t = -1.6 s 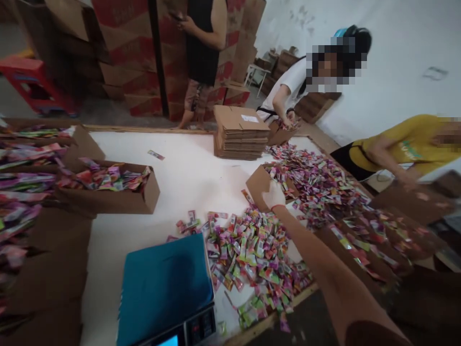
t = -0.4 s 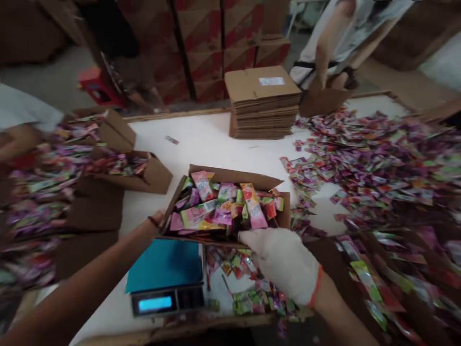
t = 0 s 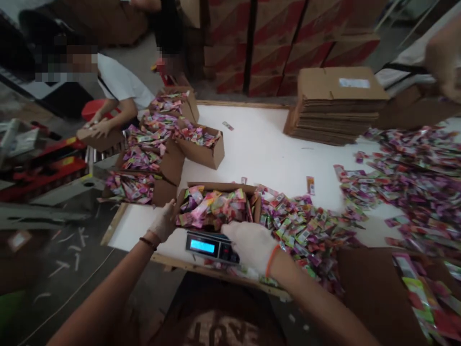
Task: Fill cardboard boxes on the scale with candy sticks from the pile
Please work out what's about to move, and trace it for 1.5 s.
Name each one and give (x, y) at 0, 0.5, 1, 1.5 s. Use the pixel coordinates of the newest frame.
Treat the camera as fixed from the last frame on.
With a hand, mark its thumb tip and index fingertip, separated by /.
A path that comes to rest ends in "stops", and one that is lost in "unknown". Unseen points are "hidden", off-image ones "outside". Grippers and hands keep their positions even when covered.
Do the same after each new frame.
right hand: (236, 238)/(225, 236) (233, 210)/(221, 199) (222, 201)/(213, 200) (275, 215)/(272, 201)

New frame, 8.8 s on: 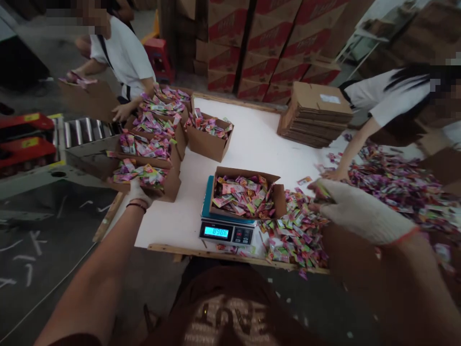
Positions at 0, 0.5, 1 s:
left hand: (138, 175)/(147, 175) (152, 229)/(158, 232) (177, 233)/(177, 232)

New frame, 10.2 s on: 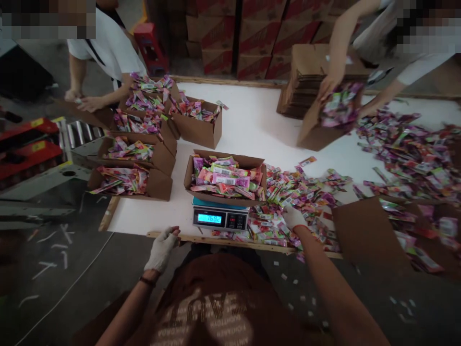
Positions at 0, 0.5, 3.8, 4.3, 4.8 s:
open cardboard box of candy sticks: (385, 235) (385, 235) hidden (336, 241) (268, 200)

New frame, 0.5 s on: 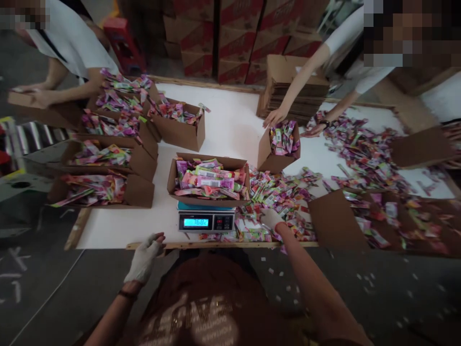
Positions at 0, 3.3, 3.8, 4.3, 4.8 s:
open cardboard box of candy sticks: (351, 223) hidden (313, 232) (252, 200) (204, 186)

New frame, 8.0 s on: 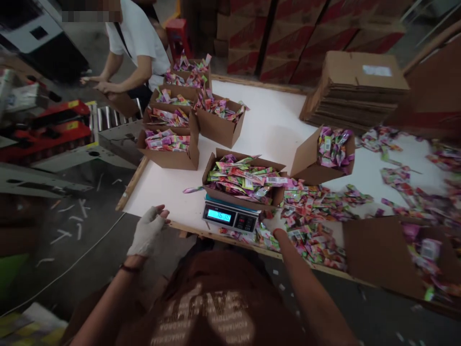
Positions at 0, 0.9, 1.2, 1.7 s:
small bunch of candy sticks: (264, 217) (274, 181) (234, 173) (234, 173)
left hand: (171, 210)/(165, 207) (180, 203)/(177, 201) (174, 208)/(172, 205) (172, 176)/(170, 172)
right hand: (262, 216)/(271, 213) (272, 192)/(267, 185) (274, 174)/(270, 162) (296, 176)/(295, 169)

